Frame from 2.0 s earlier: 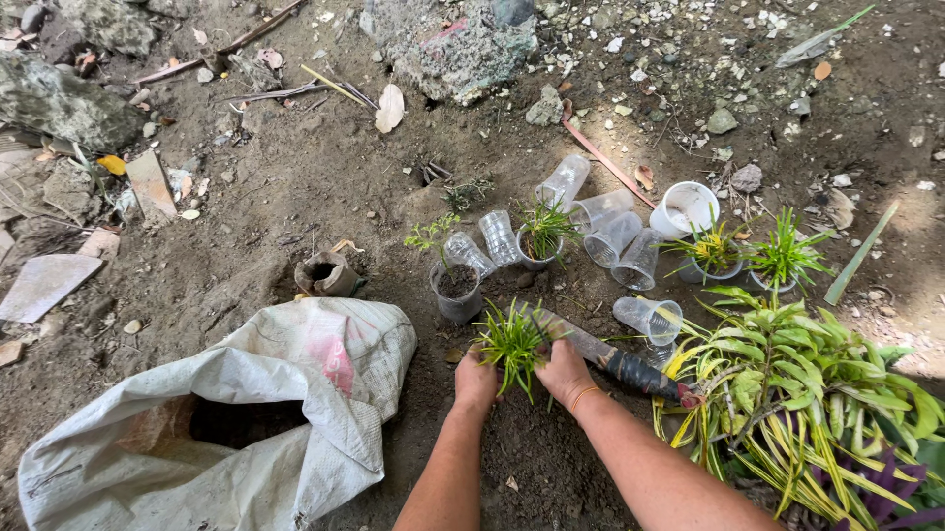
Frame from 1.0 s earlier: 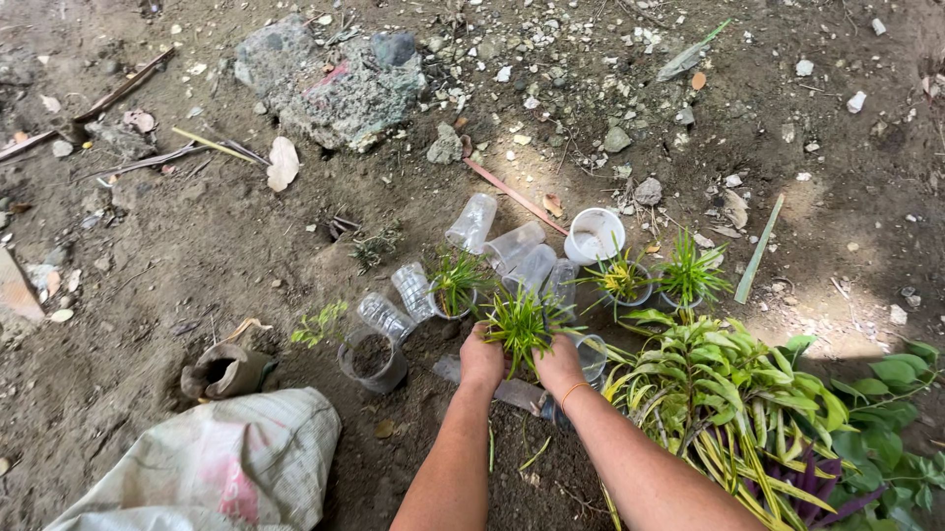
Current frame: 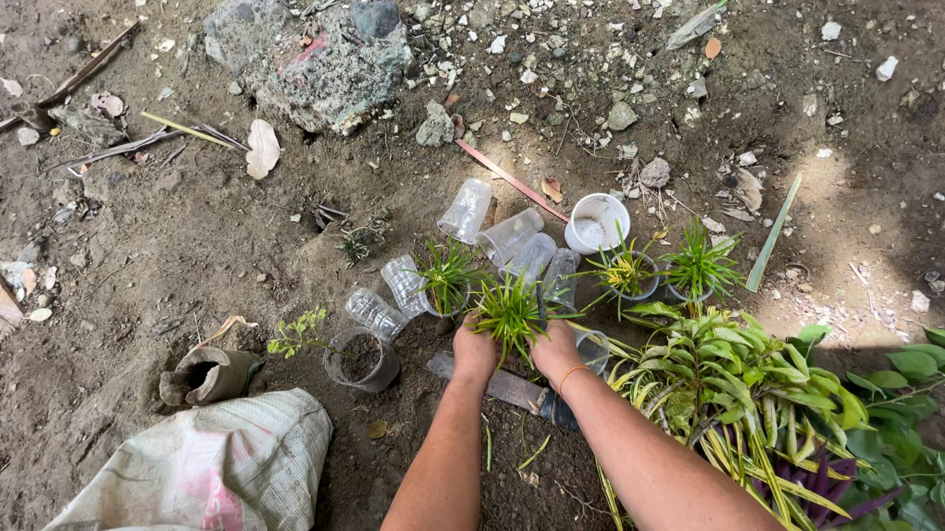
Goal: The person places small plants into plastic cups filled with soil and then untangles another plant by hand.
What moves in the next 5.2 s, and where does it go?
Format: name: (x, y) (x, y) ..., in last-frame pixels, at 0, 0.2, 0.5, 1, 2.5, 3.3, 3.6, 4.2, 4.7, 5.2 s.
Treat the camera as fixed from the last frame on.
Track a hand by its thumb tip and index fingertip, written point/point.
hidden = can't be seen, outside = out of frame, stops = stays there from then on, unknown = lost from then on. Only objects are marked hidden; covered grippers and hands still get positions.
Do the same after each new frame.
machete with black wrapped handle: (517, 391) (517, 391) (517, 391) (517, 391) (558, 411) (541, 452) outside outside outside hidden
tangled plant with long yellow-striped leaves: (632, 386) (632, 386) (632, 386) (632, 386) (632, 386) (627, 388) (629, 390) (487, 342) (505, 334) (484, 323)
small dark knife: (542, 305) (547, 314) (552, 323) (551, 318) (664, 410) (672, 392) (719, 436) (531, 462) (548, 419) (510, 444)
left hand: (487, 325)/(491, 312) (488, 331)/(486, 311) (491, 334)/(492, 319) (485, 337)/(480, 322) (571, 428)/(576, 401) (562, 466)/(573, 463) (583, 409)/(580, 412) (490, 436)/(488, 430) (487, 444)/(485, 436) (462, 428)/(455, 413)
right hand: (527, 327)/(525, 326) (527, 330)/(529, 320) (530, 342)/(534, 327) (532, 334)/(531, 335) (643, 423)/(649, 407) (656, 402)/(657, 415) (675, 421)/(671, 448) (505, 473)/(524, 464) (510, 442)/(516, 438) (510, 447)/(495, 417)

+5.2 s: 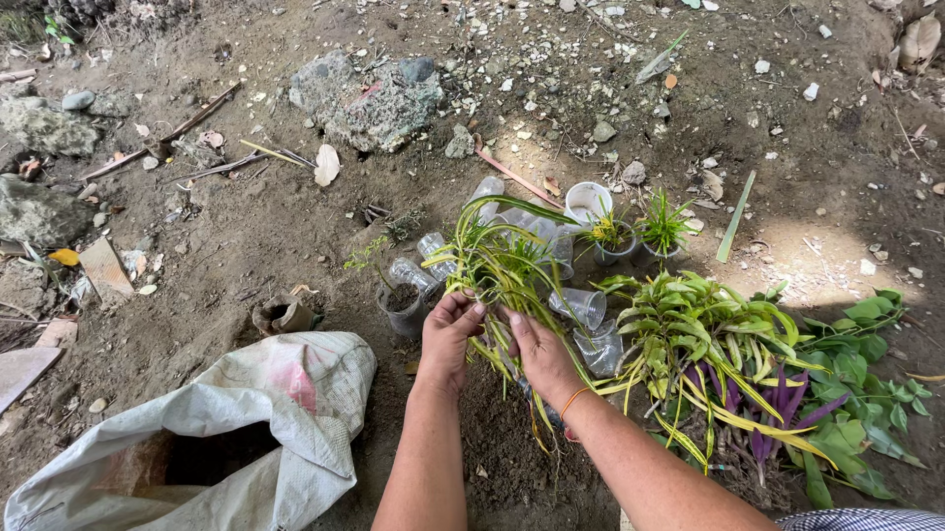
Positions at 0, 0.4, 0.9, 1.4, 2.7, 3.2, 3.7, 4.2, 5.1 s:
tangled plant with long yellow-striped leaves: (496, 268) (480, 274) (502, 279) (494, 275) (497, 284) (500, 287) (487, 293) (495, 306) (493, 289)
small dark knife: (514, 318) (493, 332) (505, 334) (501, 335) hidden hidden hidden hidden (519, 319)
left hand: (480, 306)/(475, 297) (457, 302)/(453, 297) (471, 314)/(473, 309) (477, 318)/(480, 317) (494, 323)/(490, 316) (503, 328)/(498, 321) (457, 316)/(452, 311) (456, 324)/(465, 325) (452, 313)/(466, 313)
right hand: (515, 322)/(504, 314) (505, 331)/(496, 327) (513, 333)/(492, 315) (504, 331)/(495, 331) (512, 330)/(506, 323) (513, 335)/(507, 333) (521, 359)/(516, 359) (515, 342)/(496, 345) (524, 312)/(508, 322)

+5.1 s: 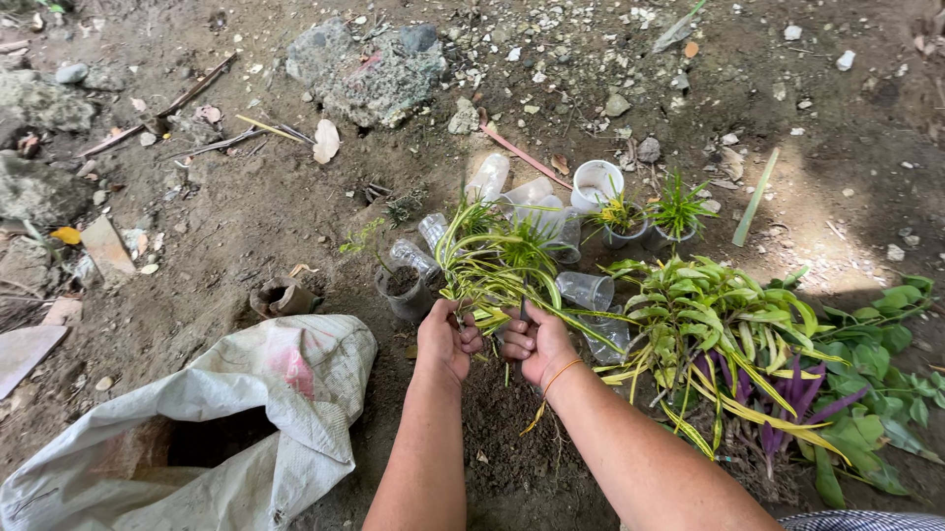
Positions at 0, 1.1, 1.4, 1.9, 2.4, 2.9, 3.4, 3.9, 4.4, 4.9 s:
tangled plant with long yellow-striped leaves: (495, 276) (499, 285) (503, 288) (509, 296) (477, 283) (470, 271) (477, 278) (481, 282) (466, 280) (483, 284)
small dark knife: (523, 307) hidden hidden hidden hidden (497, 300) (521, 288) stops
left hand: (452, 302)/(466, 302) (447, 319)/(459, 321) (448, 322)/(460, 322) (455, 328)/(466, 331) (414, 304)/(419, 302) (438, 301)/(443, 301) (445, 312)/(446, 312) (444, 318)/(446, 315) (423, 303)/(424, 305) (445, 311)/(453, 308)
right hand: (527, 299)/(511, 310) (524, 301)/(522, 305) (526, 316)/(530, 309) (529, 327)/(528, 325) (551, 330)/(550, 327) (506, 307)/(480, 311) (525, 296)/(523, 307) (524, 306)/(517, 308) (535, 331)/(525, 333) (528, 299)/(505, 301)

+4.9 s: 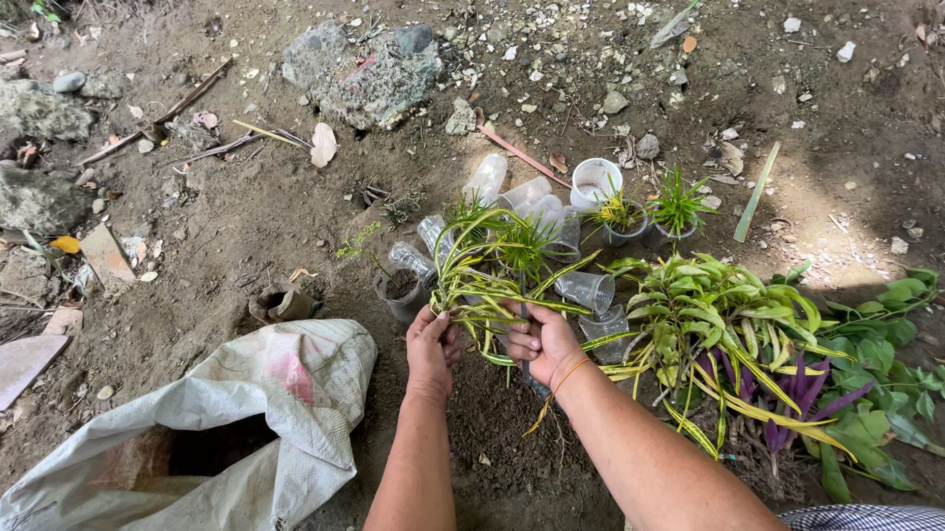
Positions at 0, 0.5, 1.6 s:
tangled plant with long yellow-striped leaves: (481, 288) (485, 310) (506, 329)
left hand: (444, 315)/(451, 313) (444, 334)/(449, 334) (472, 353)/(472, 362)
right hand: (527, 302)/(503, 304) (532, 307)/(530, 310) (541, 331)/(544, 325)

